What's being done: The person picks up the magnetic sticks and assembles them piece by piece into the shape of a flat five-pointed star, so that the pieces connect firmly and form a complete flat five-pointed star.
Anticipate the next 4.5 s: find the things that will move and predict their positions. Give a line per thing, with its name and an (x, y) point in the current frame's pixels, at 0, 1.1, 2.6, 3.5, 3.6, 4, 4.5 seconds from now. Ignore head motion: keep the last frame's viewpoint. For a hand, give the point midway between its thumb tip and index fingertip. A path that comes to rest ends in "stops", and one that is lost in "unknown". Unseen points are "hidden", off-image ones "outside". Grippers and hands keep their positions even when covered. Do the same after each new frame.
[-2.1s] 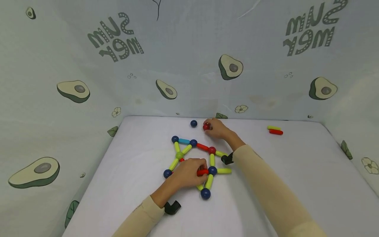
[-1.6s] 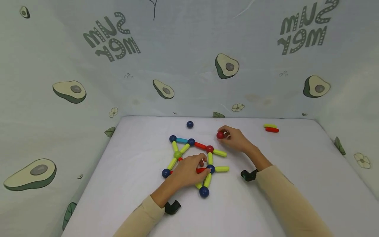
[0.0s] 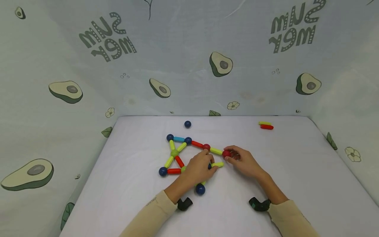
red magnetic ball: (226, 154) (225, 157) (207, 190) stops
red magnetic stick: (266, 127) (266, 127) (263, 132) (238, 150) (234, 154) (223, 163) (218, 165)
left hand: (223, 168) (215, 162) (208, 173) (210, 172) (210, 172) (210, 172) (211, 169)
right hand: (232, 155) (230, 158) (273, 133) (249, 152) (245, 155) (232, 165) (227, 167)

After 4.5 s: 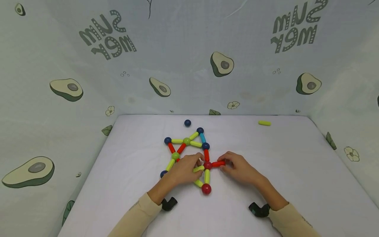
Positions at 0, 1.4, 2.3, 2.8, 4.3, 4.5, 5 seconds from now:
yellow-green magnetic stick: (265, 123) (263, 131) (220, 144) (214, 146) (209, 148) stops
dark blue magnetic ball: (188, 123) (188, 123) (188, 123) (188, 123) (194, 123) (197, 126) (214, 134)
left hand: (211, 168) (210, 173) (211, 172) (211, 172) (205, 174) stops
right hand: (227, 166) (271, 131) (227, 146) (220, 147) (197, 125) (202, 126) (220, 135)

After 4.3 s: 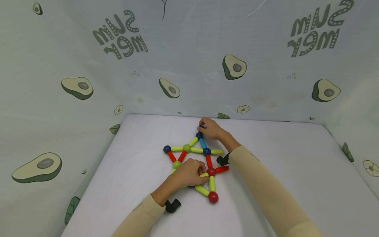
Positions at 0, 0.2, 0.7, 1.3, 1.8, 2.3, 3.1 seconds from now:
dark blue magnetic ball: (203, 126) (206, 129) (223, 138) (229, 151) (229, 153) (229, 154) (229, 159)
left hand: (213, 179) (213, 179) (213, 179) (214, 179) (224, 172) (228, 172) (227, 169)
right hand: (205, 127) (210, 129) (229, 139) (236, 151) (236, 153) (236, 154) (235, 160)

